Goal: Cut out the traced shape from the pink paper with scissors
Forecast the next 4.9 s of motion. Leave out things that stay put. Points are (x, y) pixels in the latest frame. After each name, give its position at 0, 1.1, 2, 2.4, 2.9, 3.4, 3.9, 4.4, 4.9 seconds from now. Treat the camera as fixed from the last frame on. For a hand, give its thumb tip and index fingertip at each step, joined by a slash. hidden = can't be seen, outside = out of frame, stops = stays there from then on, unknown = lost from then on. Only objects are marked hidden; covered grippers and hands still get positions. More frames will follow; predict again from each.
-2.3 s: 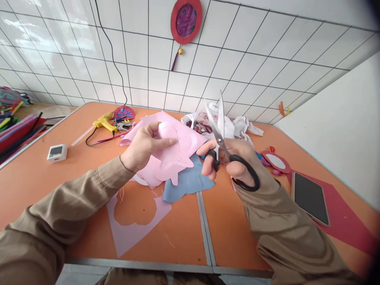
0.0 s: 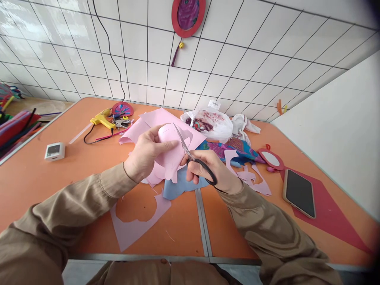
right hand: (181, 166)/(185, 169) (187, 174)/(187, 170) (190, 174)/(190, 171) (188, 173)/(188, 172) (188, 175)/(190, 172) (189, 173)/(192, 172) (191, 170)/(194, 174) (191, 173)/(191, 173) (188, 173)/(192, 173)

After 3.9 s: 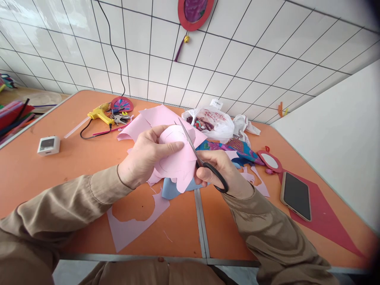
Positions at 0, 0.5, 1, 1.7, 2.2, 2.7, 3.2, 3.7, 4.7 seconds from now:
left hand: (191, 143)/(183, 135) (191, 144)/(182, 137) (190, 143)/(183, 136) (192, 144)/(183, 134) (186, 137)/(181, 126) (186, 137)/(182, 127) (185, 138)/(181, 125) (186, 139)/(181, 125) (185, 140)/(179, 123)

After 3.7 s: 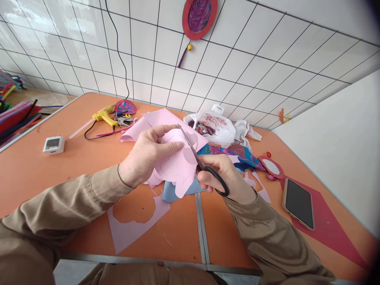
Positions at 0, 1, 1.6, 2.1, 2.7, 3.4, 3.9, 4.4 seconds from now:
pink paper cutout with traced lines: (176, 161) (174, 161) (172, 161) (170, 161) stops
left hand: (189, 142)/(183, 128) (187, 143)/(182, 126) (186, 143)/(183, 126) (184, 144)/(183, 127) (184, 143)/(183, 126) (181, 147)/(182, 126) (180, 141)/(181, 126) (178, 142)/(182, 127)

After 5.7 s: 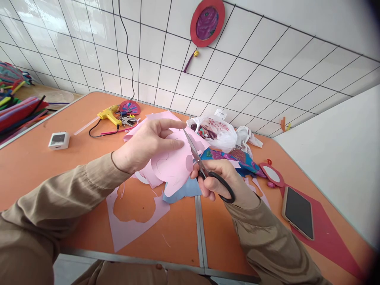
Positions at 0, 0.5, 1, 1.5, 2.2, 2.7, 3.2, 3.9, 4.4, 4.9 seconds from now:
black-handled scissors: (203, 169) (203, 169) (203, 169) (201, 170) (204, 168) (213, 158) (204, 165) (204, 164) (202, 164) (199, 164)
pink paper cutout with traced lines: (172, 162) (172, 161) (170, 161) (167, 161) (171, 159) (187, 149) (177, 149) (178, 149) (177, 153) (178, 156)
left hand: (185, 143)/(188, 127) (184, 144)/(188, 128) (182, 144)/(186, 126) (180, 144)/(187, 126) (184, 143)/(188, 126) (187, 147)/(186, 146) (181, 132)/(173, 130) (181, 132)/(175, 128) (190, 134)/(181, 117) (192, 146)/(173, 148)
right hand: (200, 183)/(192, 179) (199, 182)/(191, 180) (198, 184)/(193, 180) (193, 187)/(193, 182) (199, 182)/(193, 180) (214, 161)/(199, 168) (205, 175)/(192, 174) (206, 173)/(192, 173) (202, 170)/(190, 173) (196, 171)/(186, 173)

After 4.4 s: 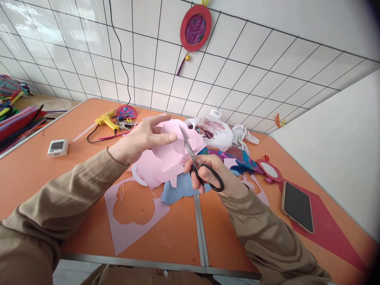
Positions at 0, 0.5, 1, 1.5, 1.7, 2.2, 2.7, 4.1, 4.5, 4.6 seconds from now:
black-handled scissors: (197, 163) (194, 164) (228, 155) (208, 148) (209, 148) (207, 148) (207, 149) (234, 142) (214, 160) (215, 159)
pink paper cutout with traced lines: (173, 154) (174, 156) (174, 156) (189, 167) (187, 168) (187, 167) (186, 170) (181, 165) (173, 156) (172, 155)
left hand: (183, 135)/(175, 119) (186, 146)/(169, 149) (177, 147)/(166, 147) (184, 166)/(178, 169) (186, 165)/(178, 165) (186, 167)/(176, 168) (185, 170)/(189, 161) (186, 156)/(177, 157) (180, 141)/(172, 143) (180, 138)/(174, 139)
right hand: (196, 168)/(187, 172) (190, 170)/(183, 172) (212, 163)/(210, 162) (193, 165)/(195, 150) (195, 164)/(194, 150) (188, 168)/(187, 144) (188, 169)/(186, 146) (210, 154)/(209, 138) (219, 175)/(196, 168) (222, 171)/(197, 168)

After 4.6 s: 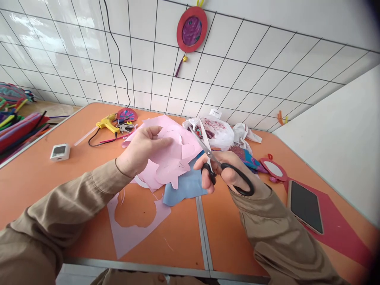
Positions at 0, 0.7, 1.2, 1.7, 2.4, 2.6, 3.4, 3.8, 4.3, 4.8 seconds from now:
black-handled scissors: (214, 160) (204, 164) (202, 164) (201, 164) (200, 163) (200, 163) (201, 164) (201, 165) stops
pink paper cutout with traced lines: (171, 157) (171, 157) (174, 162) (174, 163) (175, 164) (174, 164) (173, 164) (172, 165) (171, 165) (169, 166)
left hand: (178, 139)/(172, 141) (183, 143)/(179, 143) (185, 152)/(180, 156) (188, 153)/(185, 157) (190, 154)/(185, 158) (190, 153)/(185, 157) (187, 154)/(179, 158) (186, 154)/(178, 158) (186, 154)/(172, 157) (184, 156)/(171, 160)
right hand: (220, 172)/(197, 169) (210, 171)/(193, 176) (209, 172)/(190, 177) (209, 171)/(193, 179) (206, 171)/(195, 178) (205, 169)/(194, 178) (205, 171)/(194, 176) (204, 173)/(194, 178) (204, 175)/(194, 177) (202, 177)/(194, 179)

